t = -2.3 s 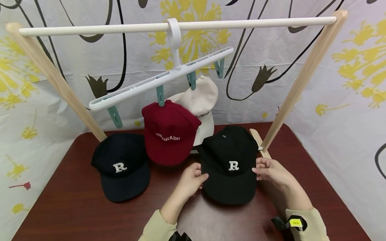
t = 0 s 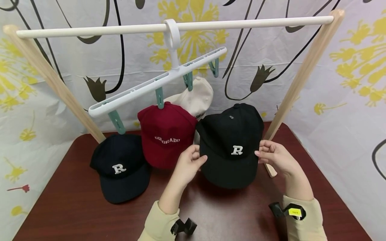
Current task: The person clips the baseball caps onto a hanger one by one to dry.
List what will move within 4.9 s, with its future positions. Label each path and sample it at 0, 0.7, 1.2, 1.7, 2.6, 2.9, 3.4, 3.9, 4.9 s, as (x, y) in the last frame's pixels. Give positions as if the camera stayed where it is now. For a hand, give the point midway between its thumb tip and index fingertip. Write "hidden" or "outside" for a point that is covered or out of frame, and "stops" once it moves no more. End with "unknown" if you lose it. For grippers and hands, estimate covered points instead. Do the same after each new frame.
black baseball cap with white R: (230, 145) (224, 141) (222, 139) (227, 133) (227, 129) (223, 131) (221, 131) (218, 130) (218, 130)
left hand: (209, 155) (203, 152) (201, 151) (206, 145) (207, 142) (204, 143) (202, 142) (199, 141) (198, 142)
right hand: (259, 151) (254, 146) (252, 145) (257, 137) (257, 133) (254, 135) (253, 133) (256, 127) (249, 90)

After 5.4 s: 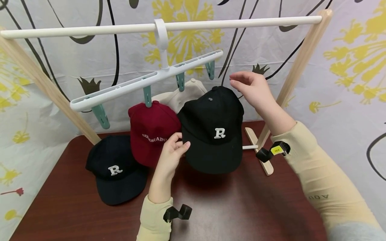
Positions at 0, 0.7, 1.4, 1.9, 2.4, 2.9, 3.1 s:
right hand: (233, 78) (226, 70) (218, 70) (217, 69) (215, 69) (217, 66) unknown

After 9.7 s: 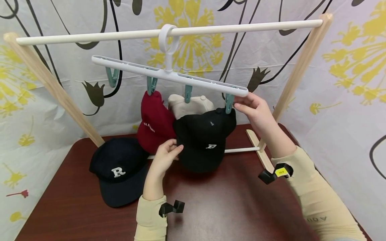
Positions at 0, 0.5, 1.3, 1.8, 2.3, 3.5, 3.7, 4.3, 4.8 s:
left hand: (186, 146) (186, 148) (191, 154) (186, 157) (177, 159) (127, 159) (116, 159) (94, 162) (88, 163)
right hand: (238, 101) (242, 108) (246, 117) (244, 121) (234, 126) (205, 140) (198, 143) (179, 150) (170, 155)

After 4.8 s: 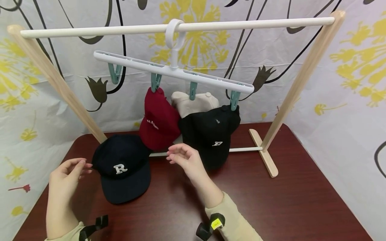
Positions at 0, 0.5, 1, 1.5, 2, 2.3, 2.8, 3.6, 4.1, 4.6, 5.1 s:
left hand: (90, 160) (88, 162) (91, 164) (92, 163) (96, 164) (98, 166) (101, 166) (98, 166) stops
right hand: (173, 153) (168, 156) (163, 160) (160, 166) (160, 170) (160, 170) (157, 172) (155, 173) (155, 175) stops

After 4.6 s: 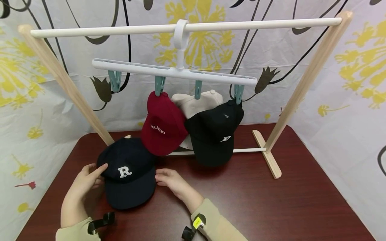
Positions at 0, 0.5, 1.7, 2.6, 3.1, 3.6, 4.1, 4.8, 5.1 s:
navy baseball cap with white R: (127, 172) (126, 175) (116, 178) (112, 180) (104, 180) (101, 178) (102, 171) (103, 165) (104, 163)
left hand: (102, 163) (102, 165) (90, 167) (84, 169) (75, 167) (69, 165) (68, 159) (70, 158) (75, 159)
right hand: (158, 175) (158, 176) (144, 181) (139, 182) (134, 182) (131, 181) (135, 175) (137, 168) (138, 166)

